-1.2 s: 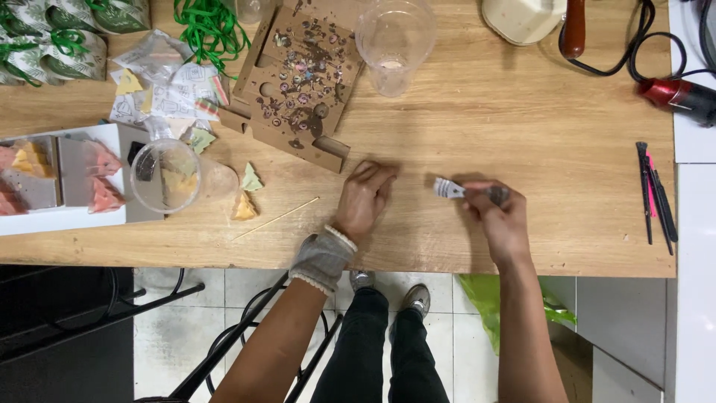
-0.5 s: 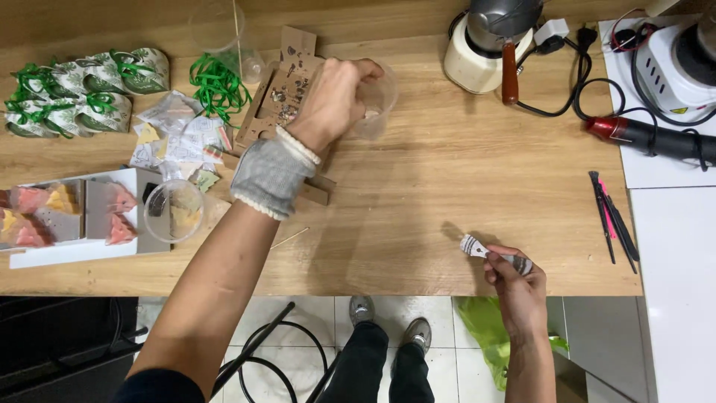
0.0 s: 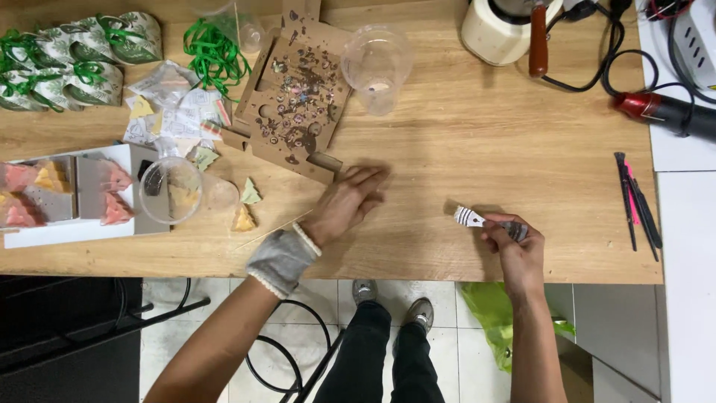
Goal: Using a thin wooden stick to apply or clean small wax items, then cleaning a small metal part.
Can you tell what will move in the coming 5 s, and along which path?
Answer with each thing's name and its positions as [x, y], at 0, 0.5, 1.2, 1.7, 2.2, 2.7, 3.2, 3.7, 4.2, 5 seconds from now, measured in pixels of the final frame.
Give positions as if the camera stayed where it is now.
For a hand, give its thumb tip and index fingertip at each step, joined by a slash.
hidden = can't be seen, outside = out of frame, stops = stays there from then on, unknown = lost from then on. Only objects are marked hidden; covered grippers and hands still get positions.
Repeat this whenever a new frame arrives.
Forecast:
small black-and-white striped brush: [488, 223] [491, 217] [487, 214] [474, 183] [415, 196] [423, 189] [445, 47] [451, 34] [433, 97] [517, 198]
left hand: [384, 200]/[391, 174] [382, 189]/[386, 177] [362, 64]/[376, 34] [378, 221]/[371, 199] [410, 227]/[382, 196] [407, 224]/[387, 180] [411, 59]/[405, 40] [423, 71]/[414, 37] [415, 100]/[425, 44] [373, 221]/[368, 214]
right hand: [491, 226]/[486, 217] [492, 217]/[487, 211] [489, 214]/[486, 208] [490, 182]/[480, 175] [423, 191]/[417, 190] [427, 186]/[421, 186] [460, 47]/[456, 44] [470, 36]/[464, 34] [459, 86]/[434, 96] [529, 212]/[524, 206]

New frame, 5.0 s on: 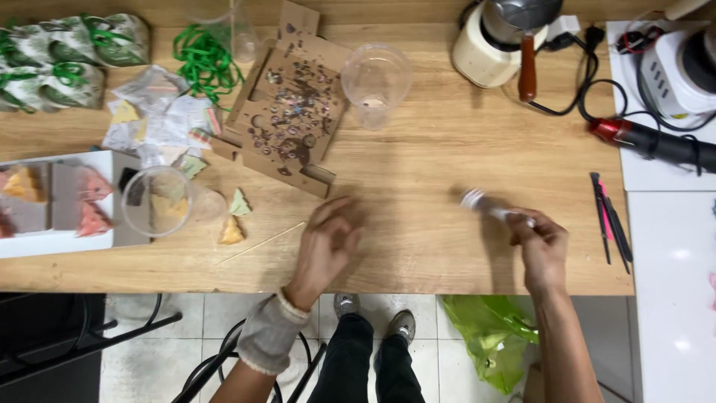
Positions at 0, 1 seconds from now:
small black-and-white striped brush: [496, 208] [461, 128]
left hand: [362, 230]/[357, 222] [345, 240]/[331, 210]
right hand: [506, 222]/[501, 216] [473, 140]/[465, 125]

